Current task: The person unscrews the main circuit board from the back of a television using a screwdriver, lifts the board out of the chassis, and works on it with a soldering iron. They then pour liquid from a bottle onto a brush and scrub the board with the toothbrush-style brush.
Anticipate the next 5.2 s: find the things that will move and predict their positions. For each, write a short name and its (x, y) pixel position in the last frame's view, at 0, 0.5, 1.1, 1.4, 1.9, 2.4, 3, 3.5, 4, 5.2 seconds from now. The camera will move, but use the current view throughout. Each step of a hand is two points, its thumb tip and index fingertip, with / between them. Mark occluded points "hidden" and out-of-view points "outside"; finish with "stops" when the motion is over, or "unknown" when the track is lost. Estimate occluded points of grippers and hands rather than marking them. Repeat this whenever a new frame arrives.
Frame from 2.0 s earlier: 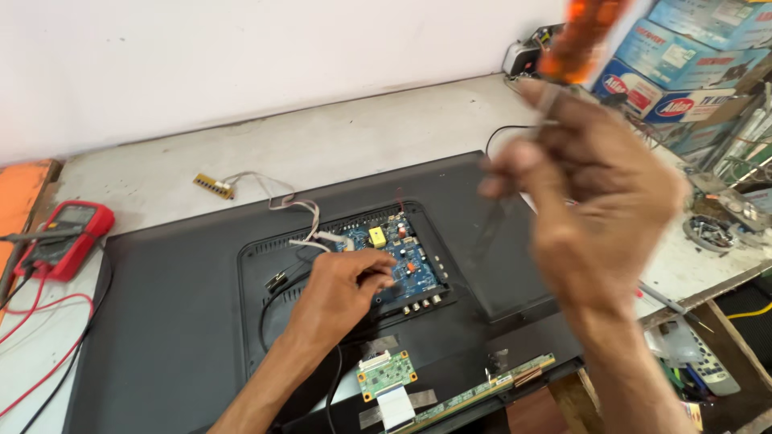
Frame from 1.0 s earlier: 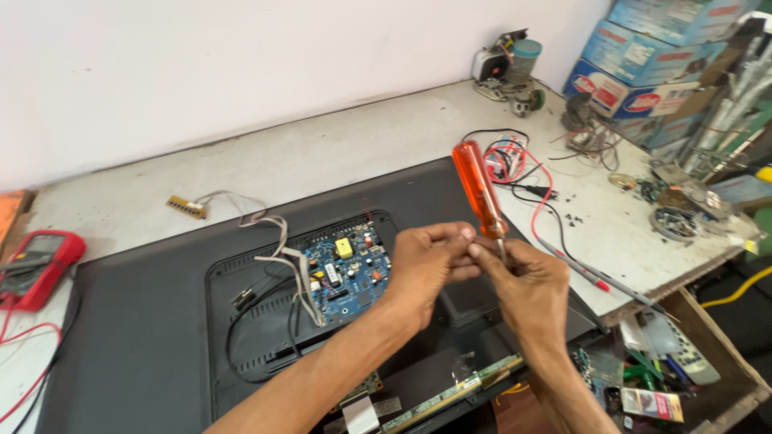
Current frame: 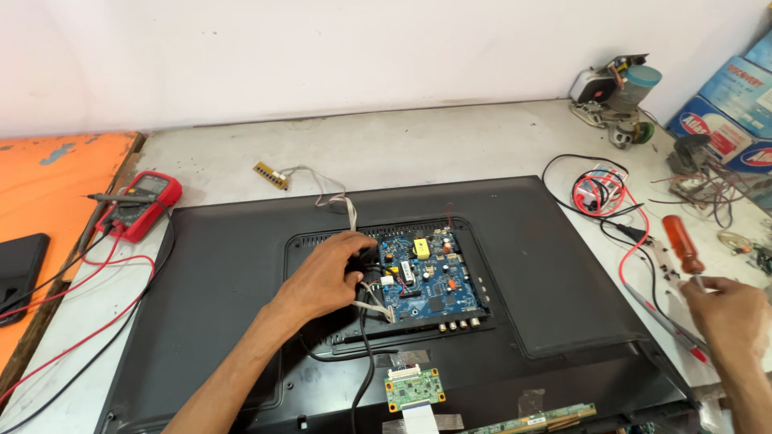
orange-handled screwdriver: (697, 277) (707, 256) (598, 197) (579, 154) (511, 122) (497, 108) (486, 108) (490, 105) (491, 105) (483, 106)
grey ribbon cable with small button board: (350, 207) (348, 216) (347, 222) (345, 221) (349, 220) (350, 219) (349, 220) (350, 219) (350, 219) (362, 217)
left hand: (360, 276)/(372, 243) (354, 289)/(359, 282) (368, 292)/(369, 278) (361, 285)/(366, 275) (364, 283)/(366, 277) (365, 286)/(365, 280) (365, 287)/(364, 281) (365, 287)/(364, 281) (365, 285)/(364, 279) (474, 193)/(483, 190)
right hand: (684, 283)/(702, 289) (703, 192)/(684, 195) (611, 168)/(597, 156) (552, 157)/(547, 150) (495, 124)/(495, 116) (486, 113)/(484, 109) (478, 111)/(476, 109) (480, 109)/(478, 106) (481, 113)/(482, 111) (473, 124)/(476, 100)

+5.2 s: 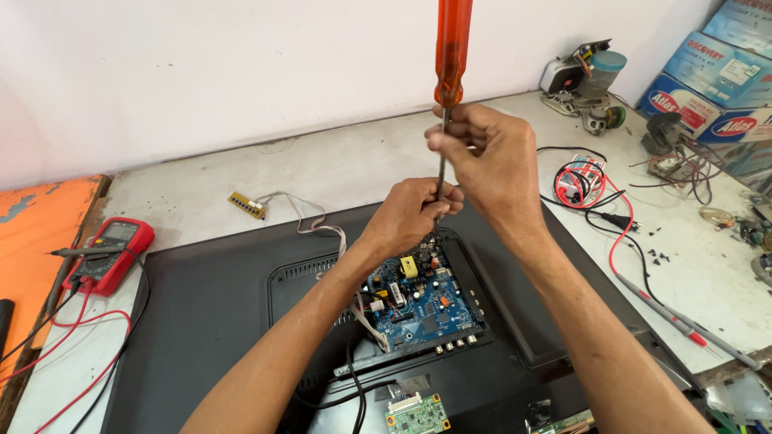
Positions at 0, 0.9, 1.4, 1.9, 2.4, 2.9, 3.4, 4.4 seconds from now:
orange-handled screwdriver: (446, 116) (443, 121) (463, 103) (543, 77) outside (740, 280) (716, 268) (713, 269)
left hand: (450, 203)/(459, 199) (451, 212)/(444, 204) (427, 228)/(450, 202) (451, 227)/(458, 219) (649, 256)/(659, 254) (588, 226)/(598, 199) (387, 290)/(388, 258) (368, 309)/(358, 309)
right hand: (436, 138)/(437, 113) (444, 147)/(435, 120) (460, 127)/(452, 102) (547, 109)/(548, 74) outside (761, 302)/(760, 279) (722, 283)/(725, 269) (506, 324)/(504, 300)

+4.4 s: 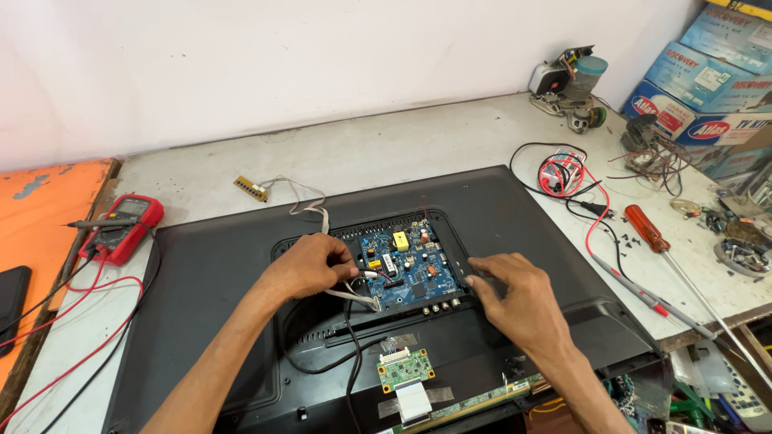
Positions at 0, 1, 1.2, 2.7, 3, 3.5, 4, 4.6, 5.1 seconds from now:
orange-handled screwdriver: (669, 257) (669, 257) (669, 257) (669, 257) (666, 254) (733, 222) (599, 151) (513, 183) (503, 198)
blue main circuit board: (405, 264) (405, 261) (405, 262) (405, 251) (394, 272) (409, 238) (411, 226) stops
grey ribbon cable with small button board: (324, 217) (324, 220) (322, 221) (318, 211) (307, 223) (338, 204) (347, 207) stops
left hand: (355, 271)/(346, 273) (352, 270)/(354, 264) (351, 270)/(353, 265) (346, 267)/(344, 260) (338, 281)/(336, 268) (363, 257)/(359, 237) (475, 248)/(483, 224) (477, 255)/(482, 239) (474, 256)/(480, 240)
right hand: (473, 280)/(473, 260) (450, 308)/(453, 289) (451, 306)/(461, 273) (595, 258)/(598, 254) (679, 270)/(696, 262) (723, 253)/(722, 252) (539, 179)/(546, 160) (500, 200)/(501, 183) (494, 205)/(496, 190)

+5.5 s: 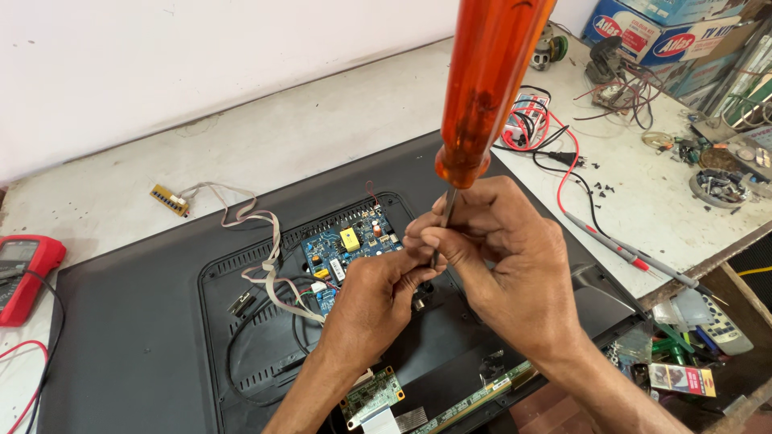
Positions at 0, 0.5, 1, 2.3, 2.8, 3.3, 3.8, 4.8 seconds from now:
orange-handled screwdriver: (451, 197) (466, 203) (447, 207) (432, 207) (437, 205) (461, 185) (566, 137) (685, 211)
left hand: (426, 272)/(434, 253) (417, 274)/(438, 260) (424, 276)/(430, 268) (438, 279)/(436, 262) (438, 283)/(439, 268) (429, 280)/(432, 239) (418, 265)/(427, 245) (581, 202)/(586, 184)
right hand: (436, 230)/(446, 207) (438, 239)/(458, 205) (429, 237)/(424, 221) (424, 251)/(406, 215) (434, 243)/(407, 218) (446, 226)/(419, 190) (512, 205)/(493, 152) (688, 246)/(700, 228)

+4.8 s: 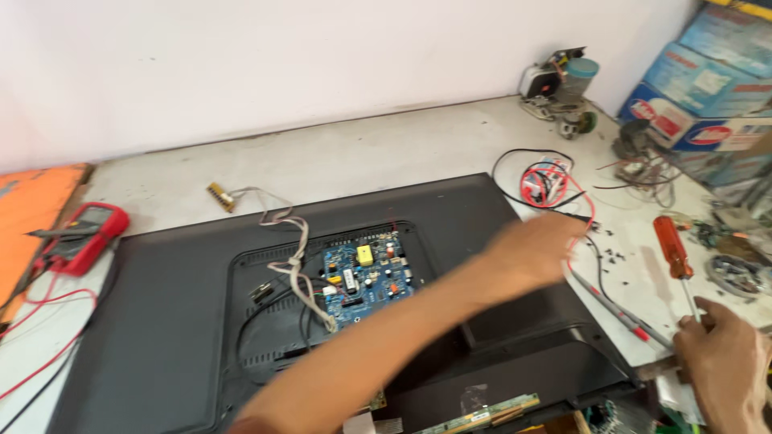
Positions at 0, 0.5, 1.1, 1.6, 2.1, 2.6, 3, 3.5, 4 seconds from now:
orange-handled screwdriver: (686, 286) (647, 263) (627, 266) stops
blue main circuit board: (368, 277) (367, 280) (348, 281) (340, 277) (337, 277) (336, 278) (344, 276) (339, 256) (330, 235)
black plastic port strip with holes: hidden (332, 340) (332, 340) (317, 335) (336, 346) (343, 347) stops
grey ribbon cable with small button board: (303, 228) (288, 228) (276, 230) (258, 228) (241, 227) (239, 229) (227, 230) (238, 218) (262, 213)
left hand: (573, 254)/(579, 239) (318, 295)/(313, 269) (291, 278)/(288, 276) (284, 277)/(283, 275) (276, 275)/(274, 276) (270, 275)/(270, 276) (270, 267)/(276, 273) (266, 241)/(273, 249) (245, 220)/(265, 226)
right hand: (687, 322)/(702, 306) (646, 286)/(654, 275) (458, 287)/(464, 261) (362, 340)/(359, 307) (365, 347)/(371, 329) (372, 289)/(385, 254) (385, 272)/(389, 249) (397, 238)/(389, 220) (350, 173)/(351, 177)

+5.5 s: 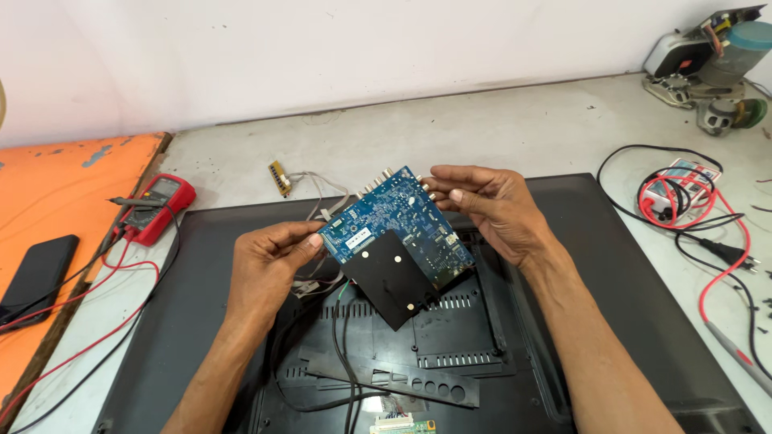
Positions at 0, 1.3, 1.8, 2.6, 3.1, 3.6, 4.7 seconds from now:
left hand: (318, 240)/(323, 224) (319, 250)/(327, 240) (319, 252)/(324, 238) (319, 251)/(324, 238) (320, 251)/(325, 238) (321, 249)/(328, 237) (319, 240)/(327, 227)
right hand: (450, 194)/(437, 170) (465, 269)/(464, 250) (465, 265)/(473, 255) (466, 252)/(472, 243) (460, 247)/(468, 240) (455, 252)/(463, 239) (455, 257)/(454, 217)

